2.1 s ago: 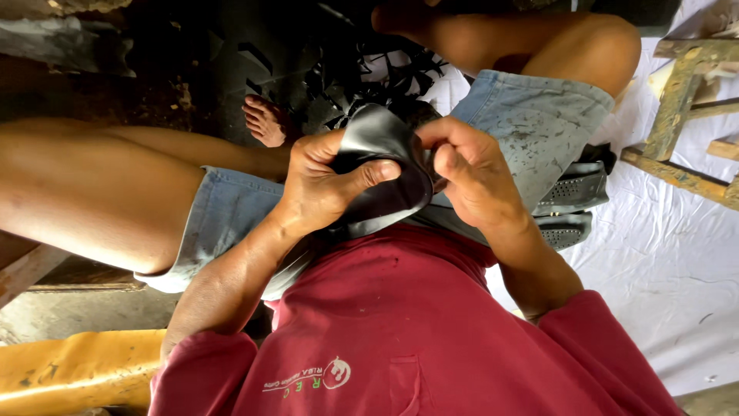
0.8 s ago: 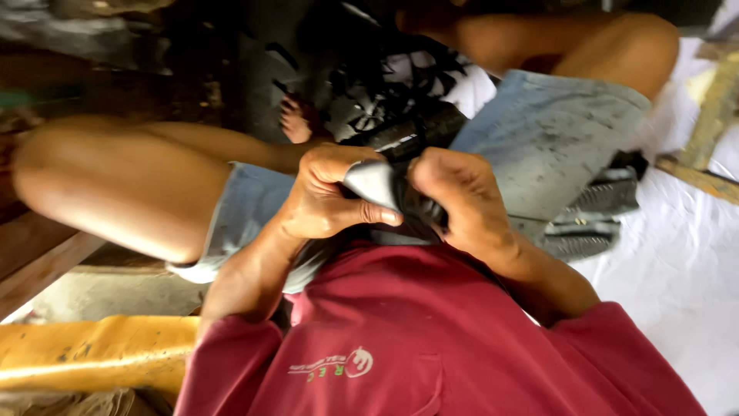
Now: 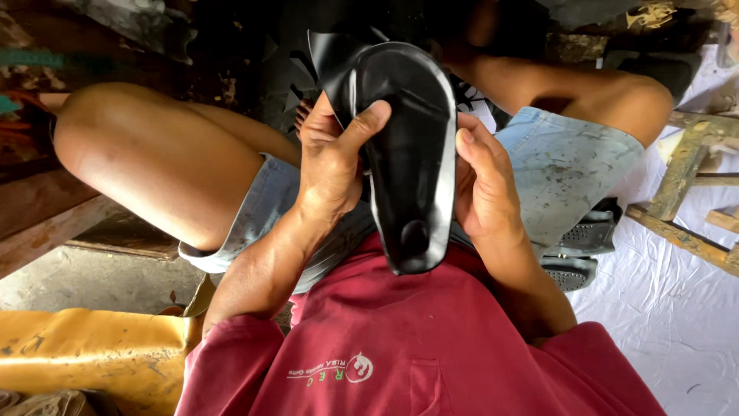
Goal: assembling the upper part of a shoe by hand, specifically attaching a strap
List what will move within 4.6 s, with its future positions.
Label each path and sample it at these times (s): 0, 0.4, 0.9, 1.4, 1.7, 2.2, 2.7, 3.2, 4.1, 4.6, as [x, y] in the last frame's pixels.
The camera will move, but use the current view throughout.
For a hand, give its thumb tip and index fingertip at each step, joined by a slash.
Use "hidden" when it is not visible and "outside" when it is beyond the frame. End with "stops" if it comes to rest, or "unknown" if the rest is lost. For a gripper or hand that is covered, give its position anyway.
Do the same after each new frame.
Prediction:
black leather-covered shoe insole: [402, 150] [406, 156] [422, 180] [456, 189] [468, 207] [459, 180] [431, 196] [506, 120] [433, 242] [345, 222]
left hand: [384, 107]/[377, 86] [397, 117]/[392, 101] [433, 171]/[431, 140] [460, 199]/[461, 181] [468, 216]/[472, 199] [454, 175]/[455, 134] [430, 157]/[427, 169] [294, 72]/[317, 84] [410, 267]/[382, 248] [330, 230]/[301, 207]
right hand: [462, 132]/[446, 118] [475, 131]/[462, 100] [521, 119]/[462, 101] [497, 206]/[471, 188] [495, 227]/[486, 210] [460, 194]/[469, 178] [473, 169]/[477, 176] [564, 144]/[538, 114] [472, 310]/[461, 289] [476, 336]/[486, 303]

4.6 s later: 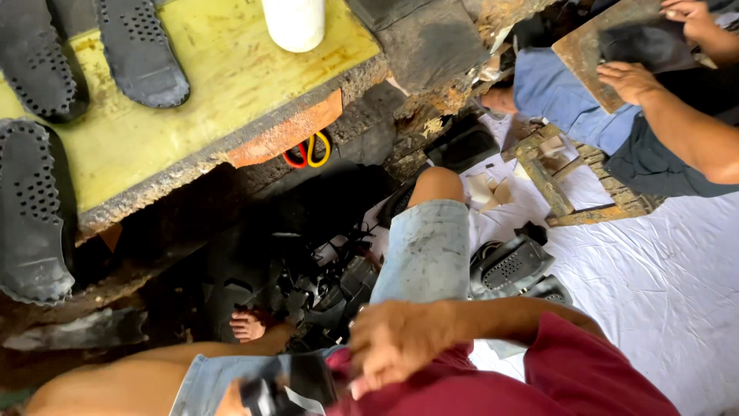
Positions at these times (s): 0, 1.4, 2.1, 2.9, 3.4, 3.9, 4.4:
black leather-covered shoe insole: [289, 388] [351, 307] [347, 310] [339, 315] [402, 282] [377, 285] [334, 275]
left hand: [276, 403]/[245, 399] [360, 309]/[348, 306] [348, 308]/[347, 305] [345, 332]/[333, 320] [427, 272]/[424, 256] [478, 216]/[502, 196] [371, 378]/[375, 347]
right hand: [359, 400]/[375, 372] [369, 273]/[376, 295] [352, 287]/[362, 299] [346, 285]/[343, 306] [410, 293]/[400, 282] [436, 263]/[410, 251] [418, 265]/[392, 247]

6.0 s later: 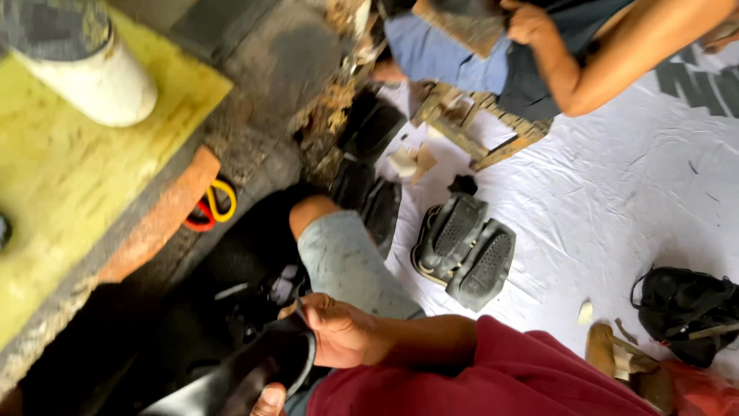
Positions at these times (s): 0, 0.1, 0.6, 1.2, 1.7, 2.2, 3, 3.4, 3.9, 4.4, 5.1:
black leather-covered shoe insole: [240, 376] [248, 358] [118, 331] [119, 346] [136, 366] [143, 356] [124, 397] [141, 392] [154, 388] [150, 402] [170, 395]
left hand: [268, 378]/[278, 368] [301, 368]/[306, 308] [256, 314]/[244, 330] [250, 338]/[204, 306] [279, 312]/[260, 298] [266, 324]/[244, 301] [230, 369]/[207, 349] [250, 375]/[233, 354] [249, 366]/[228, 346] [239, 384]/[217, 372] [250, 377]/[224, 371]
right hand: [304, 317]/[286, 321] [319, 294]/[320, 314] [289, 265]/[288, 280] [293, 317]/[228, 282] [278, 267]/[251, 287] [295, 267]/[283, 283] [254, 306]/[233, 324] [264, 323]/[277, 335] [257, 372]/[262, 353] [271, 386]/[239, 378] [270, 361]/[279, 355]

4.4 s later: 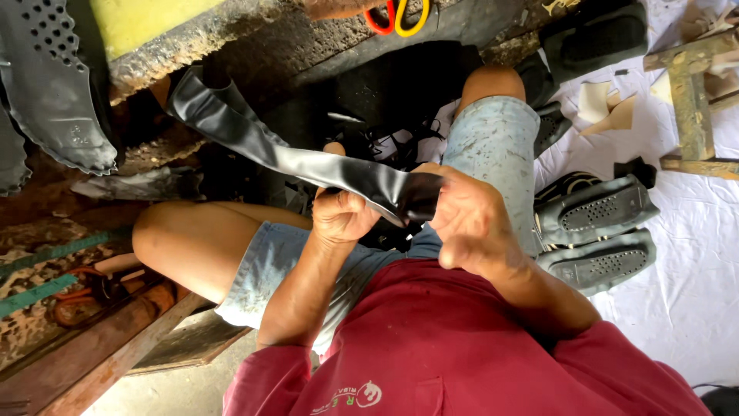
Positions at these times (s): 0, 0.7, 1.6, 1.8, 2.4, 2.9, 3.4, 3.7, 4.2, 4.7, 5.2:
black leather-covered shoe insole: [303, 162] [317, 169] [419, 179] [434, 208] [435, 201] [413, 229] [414, 241] [429, 231] [436, 228] [445, 232] [431, 244]
left hand: [362, 204]/[354, 179] [379, 204]/[363, 183] [425, 214]/[419, 155] [442, 233]/[435, 197] [434, 206]/[409, 184] [355, 251]/[394, 189] [392, 256]/[387, 255] [401, 229]/[412, 236] [410, 237]/[410, 235] [422, 254]/[425, 260] [431, 275]/[411, 264]
right hand: [445, 233]/[400, 200] [429, 206]/[440, 206] [451, 203]/[449, 179] [465, 239]/[455, 216] [447, 240]/[449, 207] [429, 243]/[434, 230] [418, 251]/[422, 235] [437, 248]/[438, 235] [430, 249]/[436, 235] [447, 240]/[446, 228] [443, 286]/[427, 216]

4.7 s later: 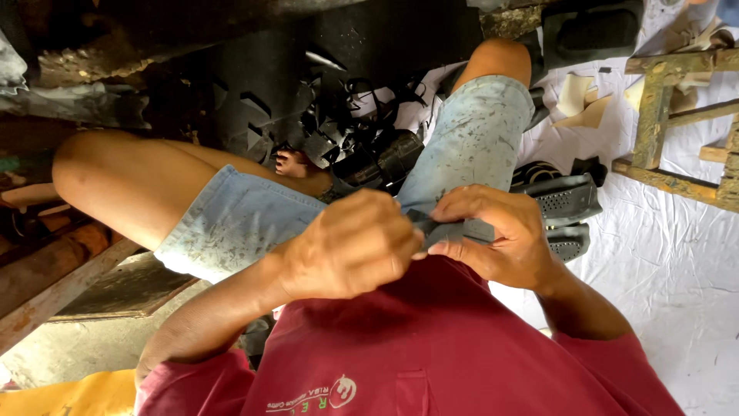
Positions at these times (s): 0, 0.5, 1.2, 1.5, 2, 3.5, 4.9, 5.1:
black leather-covered shoe insole: [439, 231] [424, 243] [429, 240] [418, 255] [418, 261] [412, 249] [402, 247] [397, 243]
left hand: [416, 255]/[416, 259] [422, 278]/[403, 264] [431, 278]/[404, 275] [408, 293]/[420, 257] [400, 310]/[407, 276] [422, 271]/[404, 286] [378, 251]/[367, 265] [379, 255]/[373, 258]
right hand: [437, 236]/[438, 224] [427, 284]/[424, 211] [431, 271]/[463, 260] [427, 279]/[452, 267] [421, 297]/[453, 275] [420, 269]/[445, 273] [404, 269]/[422, 256] [392, 266]/[412, 246]

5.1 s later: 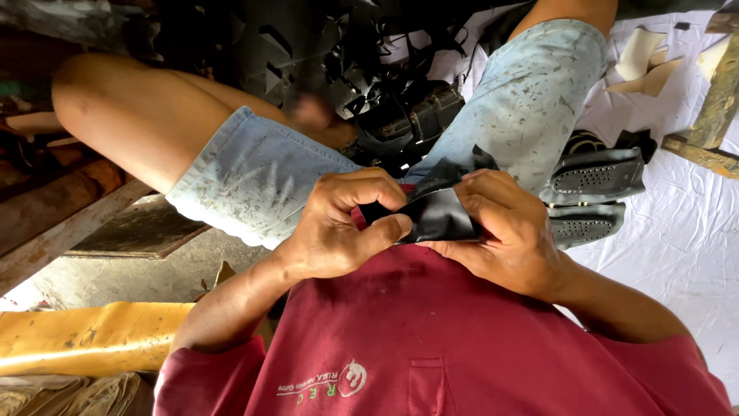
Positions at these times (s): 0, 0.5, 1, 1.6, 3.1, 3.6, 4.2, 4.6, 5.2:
left hand: [412, 220]/[405, 222] [411, 240]/[417, 229] [410, 253]/[418, 248] [412, 242]/[412, 247] [400, 259]/[403, 187] [407, 250]/[410, 210] [400, 226]/[391, 236] [414, 248]/[423, 243] [412, 260]/[425, 230]
right hand: [423, 233]/[448, 213] [418, 237]/[432, 197] [417, 242]/[426, 201] [425, 247]/[455, 252] [424, 233]/[440, 245] [423, 227]/[434, 240] [421, 243]/[428, 212] [425, 250]/[431, 214] [430, 231]/[436, 208]

